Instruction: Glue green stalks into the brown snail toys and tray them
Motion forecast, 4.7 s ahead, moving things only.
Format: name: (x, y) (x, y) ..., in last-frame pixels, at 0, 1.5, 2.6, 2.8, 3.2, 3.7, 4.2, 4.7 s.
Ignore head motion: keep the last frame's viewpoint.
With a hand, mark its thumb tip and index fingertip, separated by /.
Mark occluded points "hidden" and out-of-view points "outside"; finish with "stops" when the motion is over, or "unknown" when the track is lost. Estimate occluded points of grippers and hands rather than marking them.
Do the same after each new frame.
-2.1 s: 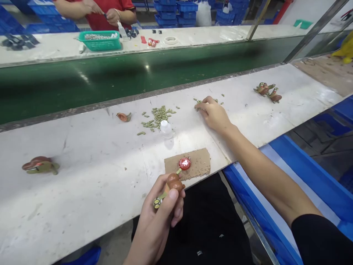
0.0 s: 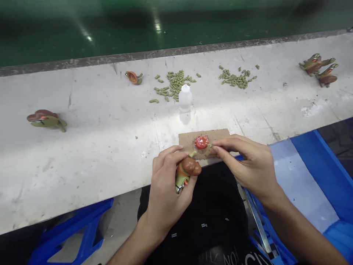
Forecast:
brown and green snail toy: (187, 170) (189, 166) (191, 165) (190, 167) (192, 168) (194, 170) (203, 177) (216, 191)
small green stalk: (211, 146) (210, 143) (213, 157) (211, 160) (210, 160) (209, 163) (216, 168) (230, 182)
left hand: (196, 166)/(191, 159) (191, 163)/(192, 158) (204, 168)/(202, 166) (206, 172)/(202, 166) (208, 171)/(201, 169) (209, 174)/(204, 168) (216, 183)/(214, 171) (232, 200)/(235, 183)
right hand: (216, 148)/(209, 150) (210, 143)/(212, 145) (211, 154)/(213, 156) (209, 158)/(211, 158) (208, 158)/(208, 159) (209, 160)/(207, 164) (216, 169)/(214, 173) (231, 184)/(225, 185)

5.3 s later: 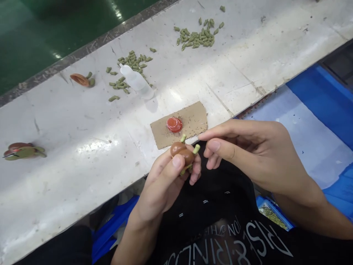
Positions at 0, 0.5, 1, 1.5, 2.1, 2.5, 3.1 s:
brown and green snail toy: (183, 155) (189, 163) (188, 166) (185, 158) (186, 156) (193, 155) (242, 164)
small green stalk: (196, 149) (200, 158) (199, 163) (199, 154) (198, 155) (207, 156) (260, 161)
left hand: (188, 150)/(197, 166) (192, 151)/(207, 172) (195, 154)/(200, 175) (200, 152)/(202, 169) (201, 147)/(203, 169) (200, 152)/(207, 170) (254, 161)/(251, 171)
right hand: (201, 143)/(196, 145) (195, 163)/(196, 166) (196, 165)/(197, 181) (198, 157)/(190, 148) (186, 166)/(203, 162) (202, 169)/(210, 160) (261, 174)/(264, 141)

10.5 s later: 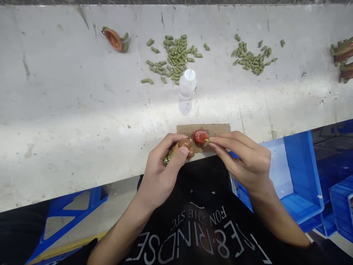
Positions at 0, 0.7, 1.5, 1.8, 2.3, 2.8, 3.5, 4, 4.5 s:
brown and green snail toy: (183, 149) (187, 147) (188, 147) (188, 148) (205, 156) (211, 155) (216, 157) (250, 141) hidden
small green stalk: (207, 141) (207, 140) (213, 140) (214, 139) (216, 144) (215, 146) (216, 152) (215, 136) (209, 135)
left hand: (187, 143)/(191, 147) (192, 141)/(195, 144) (192, 141)/(195, 146) (192, 142)/(194, 146) (211, 155)/(211, 149) (212, 157)/(212, 151) (212, 167)/(217, 154) (206, 146)/(212, 144) (204, 141)/(207, 150)
right hand: (214, 142)/(203, 144) (214, 144)/(201, 146) (213, 138)/(216, 141) (213, 138)/(217, 141) (216, 141)/(219, 144) (214, 145)/(217, 146) (214, 150)/(217, 152) (251, 93)/(250, 90) (256, 74)/(253, 73)

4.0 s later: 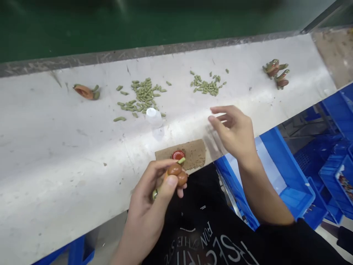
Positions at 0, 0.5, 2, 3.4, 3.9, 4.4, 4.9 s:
brown and green snail toy: (175, 176) (167, 178) (158, 170) (161, 171) (168, 174) (170, 175) (175, 181)
small green stalk: (181, 160) (174, 162) (160, 152) (157, 158) (168, 159) (172, 161) (182, 170)
small green stalk: hidden (215, 95) (179, 165) (189, 159) (184, 165) (183, 166) (186, 171)
left hand: (174, 172)/(180, 168) (168, 170)/(176, 176) (177, 166)/(166, 165) (171, 170)/(168, 166) (179, 177)/(181, 174) (183, 177)/(182, 172) (188, 186)/(186, 176)
right hand: (208, 116)/(208, 113) (215, 96)/(213, 95) (178, 163)/(178, 164) (187, 158)/(189, 160) (181, 165)/(184, 163) (182, 167)/(183, 166) (191, 170)/(189, 180)

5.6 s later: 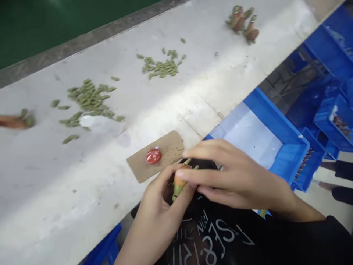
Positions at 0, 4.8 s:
left hand: (195, 176)/(195, 171) outside

